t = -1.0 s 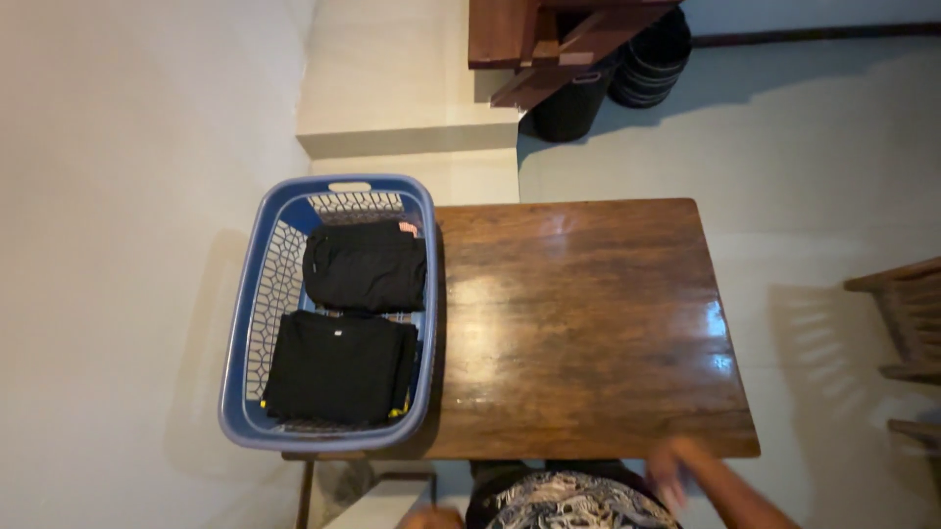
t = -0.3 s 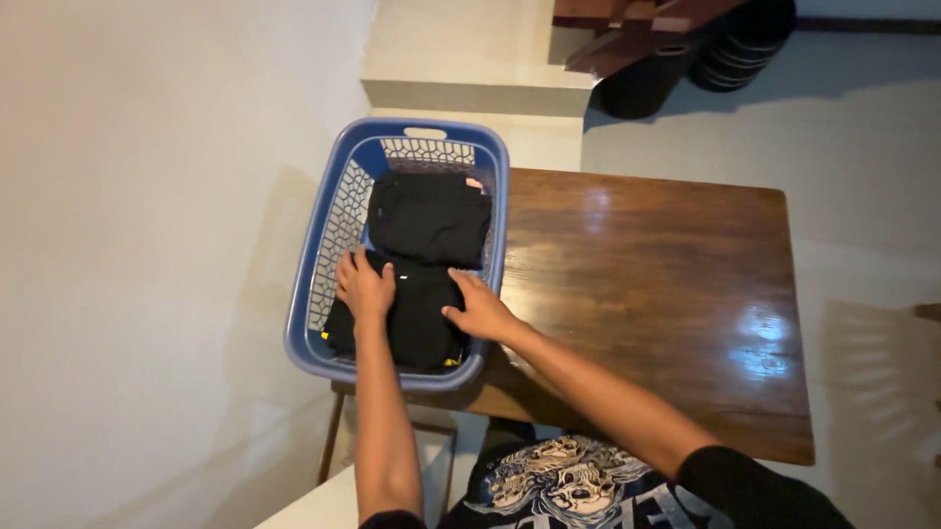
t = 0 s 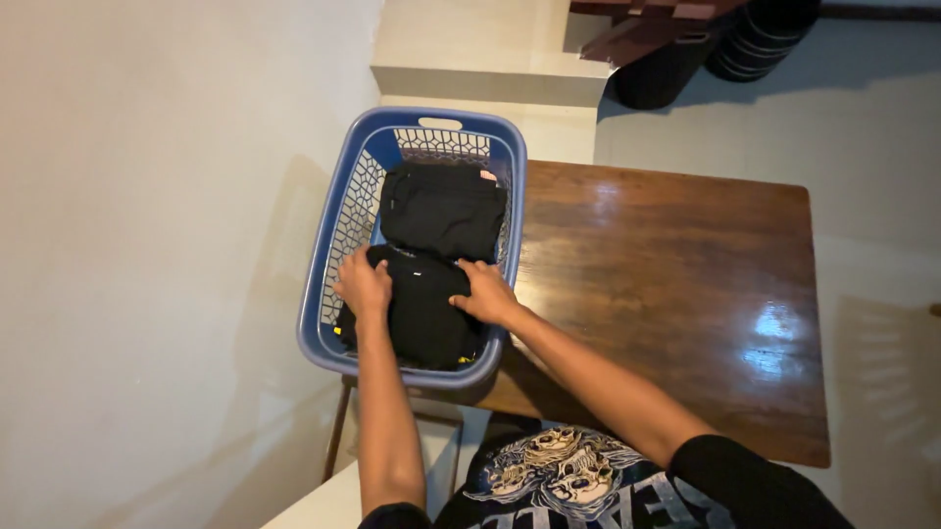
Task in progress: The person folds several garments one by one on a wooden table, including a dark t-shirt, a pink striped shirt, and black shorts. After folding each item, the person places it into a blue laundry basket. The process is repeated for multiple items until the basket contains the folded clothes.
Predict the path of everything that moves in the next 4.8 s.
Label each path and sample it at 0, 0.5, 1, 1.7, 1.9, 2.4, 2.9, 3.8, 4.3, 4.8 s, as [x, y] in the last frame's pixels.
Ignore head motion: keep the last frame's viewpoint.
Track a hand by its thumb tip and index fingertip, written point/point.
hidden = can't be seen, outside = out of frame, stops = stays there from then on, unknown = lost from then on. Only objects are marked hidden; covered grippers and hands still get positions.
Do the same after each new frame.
black t-shirt with camouflage print: [416, 309] [445, 281] [503, 227] [451, 286] [454, 276] [462, 283] [465, 273] [465, 286] [474, 294] [471, 292]
black shorts: [443, 210] [443, 210] [443, 210] [443, 210] [443, 210] [443, 210] [447, 176] [417, 94] [415, 216] [424, 208]
left hand: [385, 264]/[367, 248] [406, 228]/[416, 203] [438, 215]/[421, 214] [346, 222]/[324, 224] [385, 190]/[367, 197] [420, 208]/[390, 188] [428, 203]/[393, 178] [378, 145]/[380, 117] [453, 247]/[450, 241] [453, 235]/[458, 228]
right hand: [453, 303]/[459, 265] [479, 257]/[475, 251] [535, 232]/[542, 235] [507, 253]/[502, 275] [500, 222]/[500, 225] [495, 259]/[491, 244] [497, 260]/[490, 245] [496, 258]/[491, 247] [486, 265]/[486, 243] [482, 267]/[479, 249]

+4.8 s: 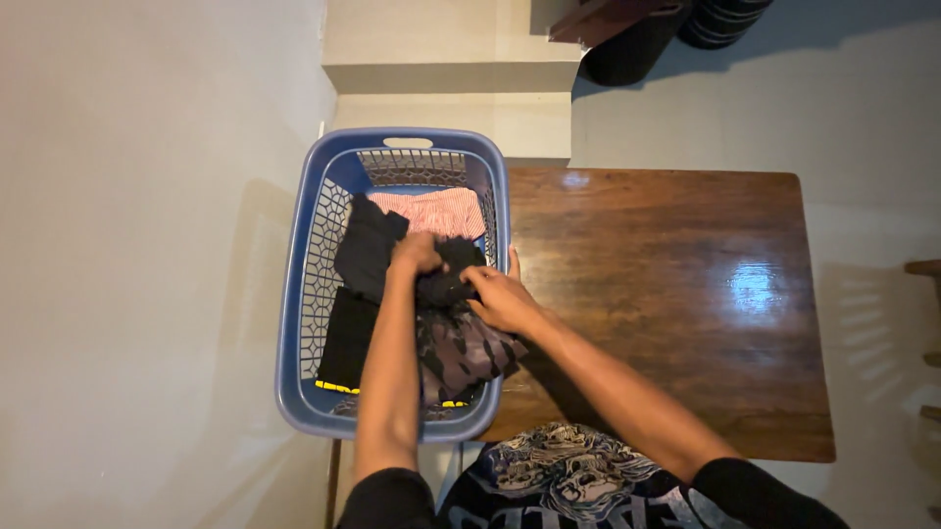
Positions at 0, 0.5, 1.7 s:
left hand: [434, 260]/[438, 251] [420, 252]/[412, 208] [390, 185]/[368, 161]

